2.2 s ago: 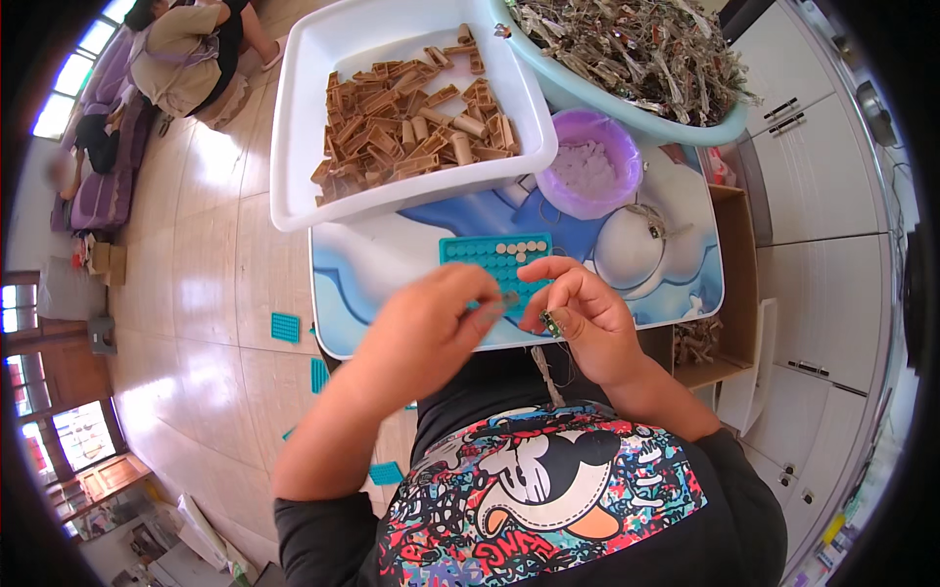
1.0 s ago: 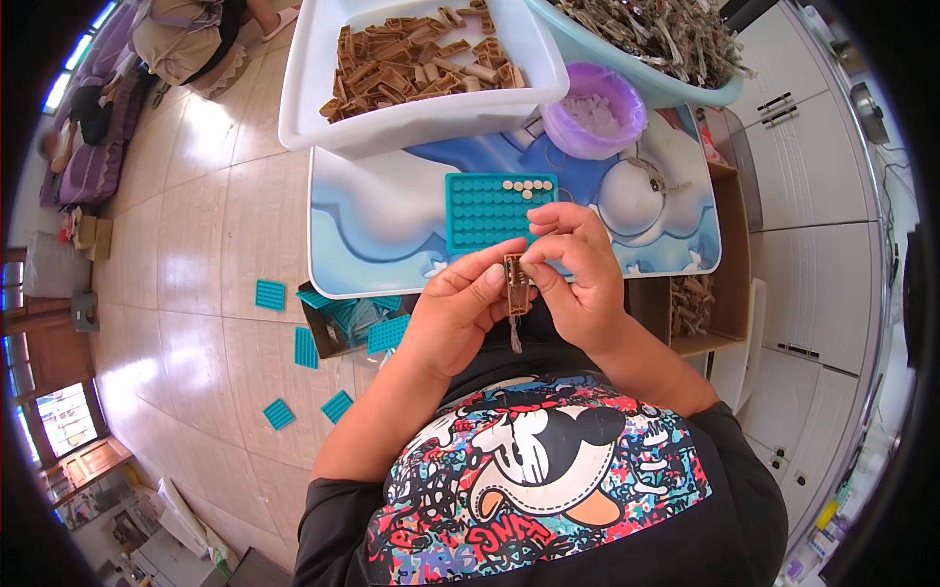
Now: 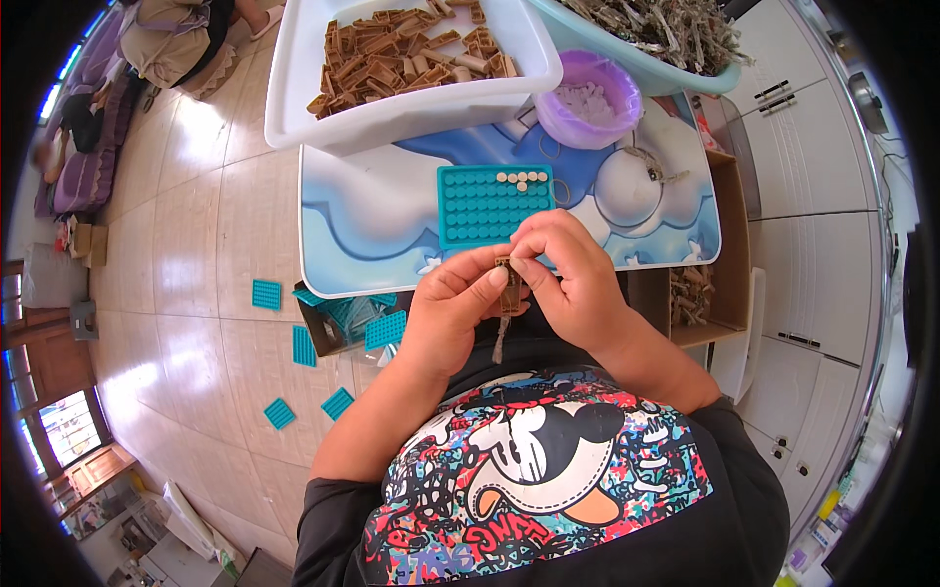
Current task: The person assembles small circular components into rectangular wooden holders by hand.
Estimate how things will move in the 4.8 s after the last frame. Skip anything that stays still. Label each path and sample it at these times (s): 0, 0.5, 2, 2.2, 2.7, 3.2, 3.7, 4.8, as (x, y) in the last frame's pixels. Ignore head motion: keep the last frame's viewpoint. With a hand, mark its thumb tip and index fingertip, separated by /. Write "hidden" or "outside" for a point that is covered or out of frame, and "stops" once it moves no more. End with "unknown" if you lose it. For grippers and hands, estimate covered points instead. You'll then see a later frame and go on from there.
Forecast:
brown rectangular holder shell: (508, 288) hidden (489, 257) (489, 255) (490, 259) (491, 256) (490, 259) hidden
small circuit board with bundled wire: (501, 336) (500, 314) (485, 303) (485, 303) (487, 306) (485, 306) (485, 307) hidden
silver button cell: (521, 186) (521, 186) (488, 244) (488, 243) hidden hidden hidden hidden
silver button cell: (501, 176) (501, 176) (501, 176) (502, 178) (485, 236) (489, 242) hidden hidden
silver button cell: (513, 178) (513, 178) (513, 178) (513, 178) (513, 178) (514, 177) (485, 234) hidden
right hand: (524, 259)/(528, 254) (502, 301)/(507, 283) (513, 226)/(512, 212) (516, 182)/(517, 170) (502, 244)/(503, 231) (525, 186)/(524, 173) (501, 237)/(506, 227) (463, 94)/(461, 92)

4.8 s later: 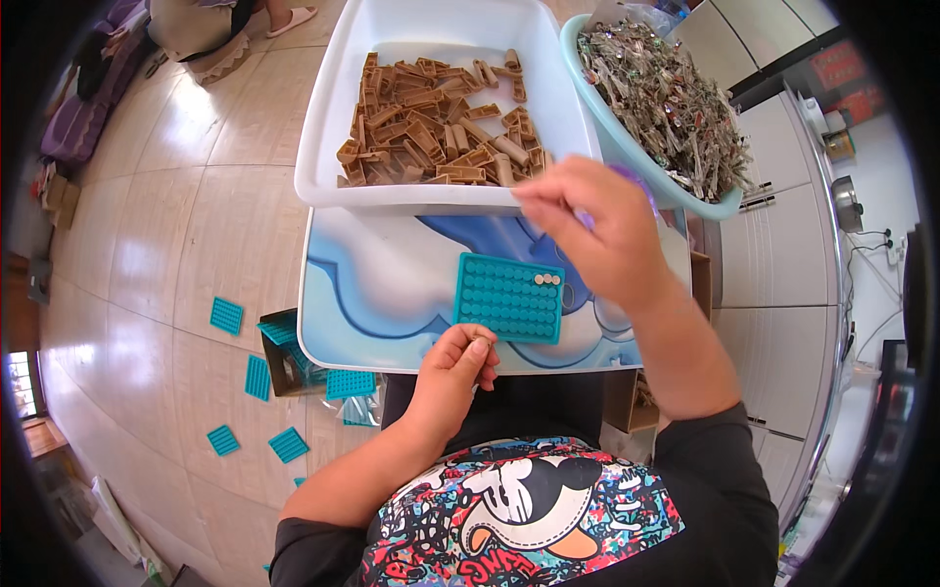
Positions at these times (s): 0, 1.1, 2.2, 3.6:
brown rectangular holder shell: hidden (490, 363) (506, 369) (544, 371)
brown rounded holder cover: hidden (613, 299) (521, 370) (550, 364)
left hand: (483, 340)/(492, 340) (486, 336)/(500, 328) (489, 335)/(520, 324) (532, 380)/(531, 365)
right hand: (533, 208)/(529, 202) (619, 309)/(625, 300) (522, 394)/(537, 341) (572, 368)/(561, 348)

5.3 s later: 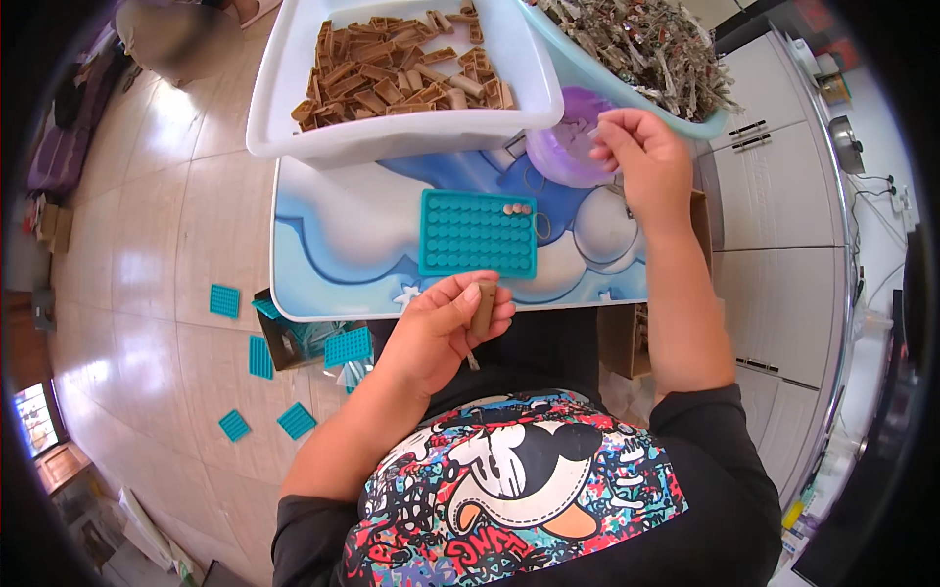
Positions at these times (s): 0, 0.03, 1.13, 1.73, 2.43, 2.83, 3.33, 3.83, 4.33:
brown rectangular holder shell: (476, 310) (475, 310) (473, 305) (494, 314) (502, 325) (501, 332) (513, 328) (512, 337) (528, 336)
small circuit board with bundled wire: (472, 357) (473, 359) (476, 364) (488, 371) (496, 389) (497, 390) (496, 394) (503, 394) (503, 386)
brown rounded holder cover: (485, 307) (483, 307) (482, 302) (502, 309) (509, 321) (508, 329) (519, 325) (520, 334) (532, 329)
left hand: (471, 284)/(492, 275) (468, 284)/(490, 275) (465, 278)/(488, 274) (491, 293)/(509, 283) (509, 333)/(516, 298) (506, 330)/(516, 306) (517, 335)/(530, 301) (519, 340)/(528, 308) (515, 323)/(535, 321)
right hand: (600, 128)/(595, 126) (595, 135)/(588, 136) (578, 236)/(579, 230) (506, 338)/(506, 275) (516, 352)/(517, 291) (515, 359)/(512, 301) (520, 354)/(516, 299) (519, 364)/(514, 310) (528, 358)/(528, 320)

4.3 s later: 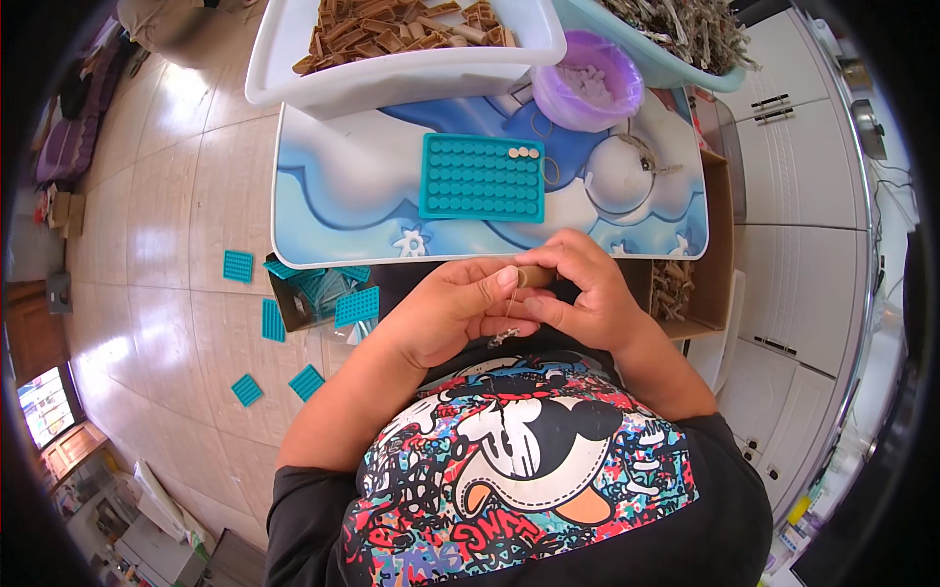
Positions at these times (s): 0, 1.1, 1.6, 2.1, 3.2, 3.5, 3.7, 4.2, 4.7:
brown rectangular holder shell: (532, 282) (507, 313) (506, 318) (508, 325) (515, 337) (516, 339) stops
small circuit board with bundled wire: (504, 336) (456, 270) (456, 271) (458, 275) (476, 278) (474, 282) (469, 286) (462, 289) (461, 287)
brown rounded holder cover: (536, 274) (513, 311) (513, 316) (514, 323) (523, 336) (522, 337) stops
left hand: (515, 265)/(541, 269) (500, 306)/(524, 287) (509, 333)/(527, 295) (515, 343)/(531, 301) (516, 335)/(535, 316) stops
right hand: (531, 306)/(531, 265) (512, 360)/(509, 274) (510, 364)/(506, 284) (510, 372)/(511, 293) (518, 376)/(519, 306) (518, 381)/(518, 308) stops

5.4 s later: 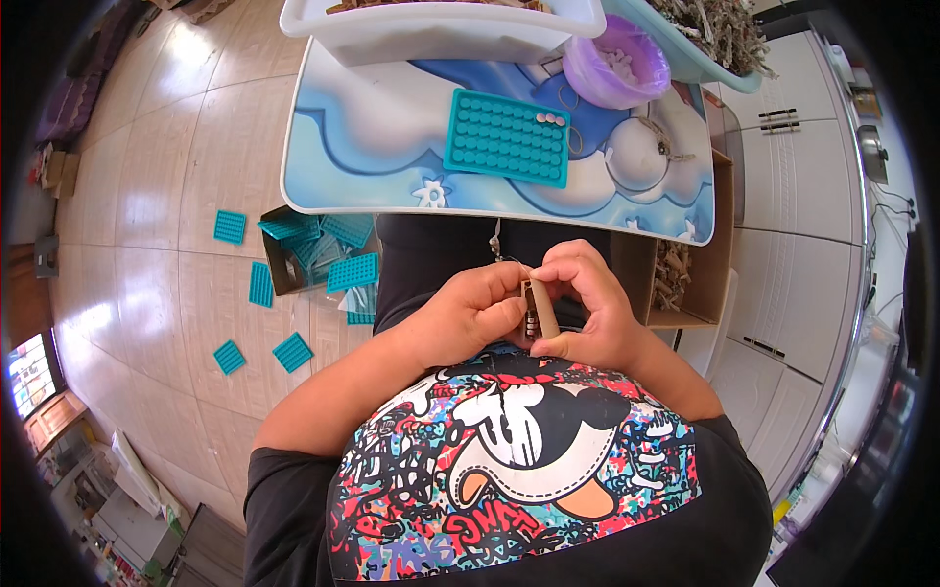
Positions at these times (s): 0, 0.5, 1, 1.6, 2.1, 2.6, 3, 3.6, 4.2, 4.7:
brown rectangular holder shell: (529, 311) (525, 276) (503, 218) (539, 230) (507, 226) (493, 199) (489, 183) (488, 171) stops
small circuit board with bundled wire: (495, 244) (483, 223) (436, 192) (507, 245) (509, 270) (502, 236) (485, 158) (490, 155) stops
brown rounded holder cover: (545, 308) (633, 182) (637, 171) stops
left hand: (528, 299)/(548, 290) (515, 264)/(539, 252) (495, 224)/(507, 190) (474, 194)/(490, 214) (485, 196)/(509, 199) (472, 169)/(498, 174) (471, 150)/(485, 157) (475, 142)/(487, 155) stops
right hand: (532, 356)/(539, 275) (607, 208)/(639, 164) (554, 242)/(550, 206) (559, 212)/(536, 190) (519, 203)/(501, 181) (507, 189)/(497, 161) (500, 163)/(501, 146) (497, 162)/(490, 145) (504, 158)/(497, 144) (504, 148)/(501, 143)

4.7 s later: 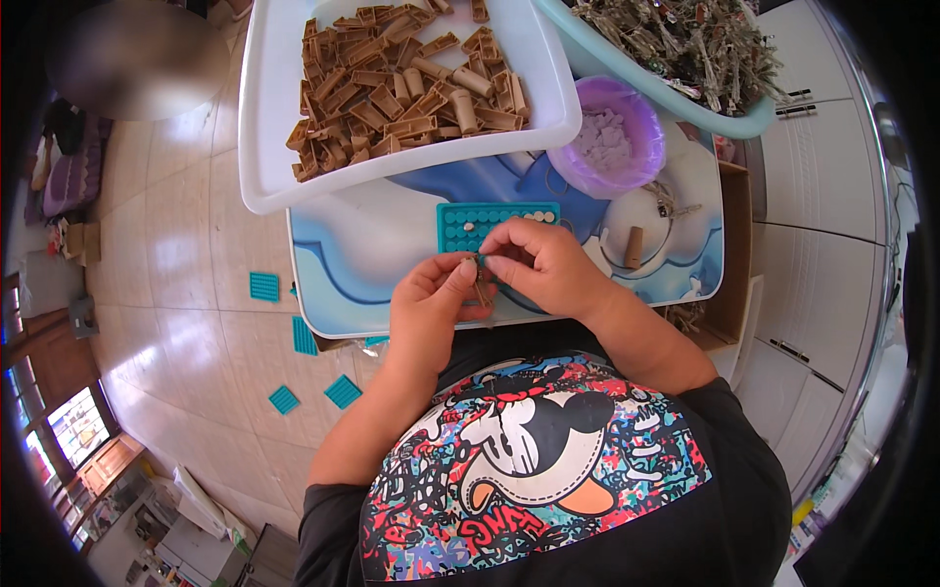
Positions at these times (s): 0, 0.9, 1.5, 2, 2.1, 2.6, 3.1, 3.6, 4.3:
brown rectangular holder shell: (480, 285) (448, 255) (494, 271) (458, 267) (467, 266) (475, 271) (478, 274) (474, 279) (455, 279)
small circuit board with bundled wire: (480, 266) (506, 323) (554, 329) (700, 212) (702, 205) (656, 172) (690, 147) (714, 155) (371, 206)
left hand: (468, 260)/(476, 260) (421, 248)/(436, 230) (478, 255)/(476, 240) (438, 254)/(444, 238) (447, 251)/(454, 236) (456, 254)/(463, 237) (457, 257)/(471, 238) (454, 263)/(465, 246) (432, 263)/(446, 246)
right hand: (491, 265)/(489, 255) (471, 285)/(460, 235) (532, 302)/(534, 296) (709, 187)/(712, 187) (713, 174)/(716, 172) (650, 187)/(656, 184) (686, 172)/(688, 162) (728, 187)/(726, 175) (488, 231)/(473, 202)

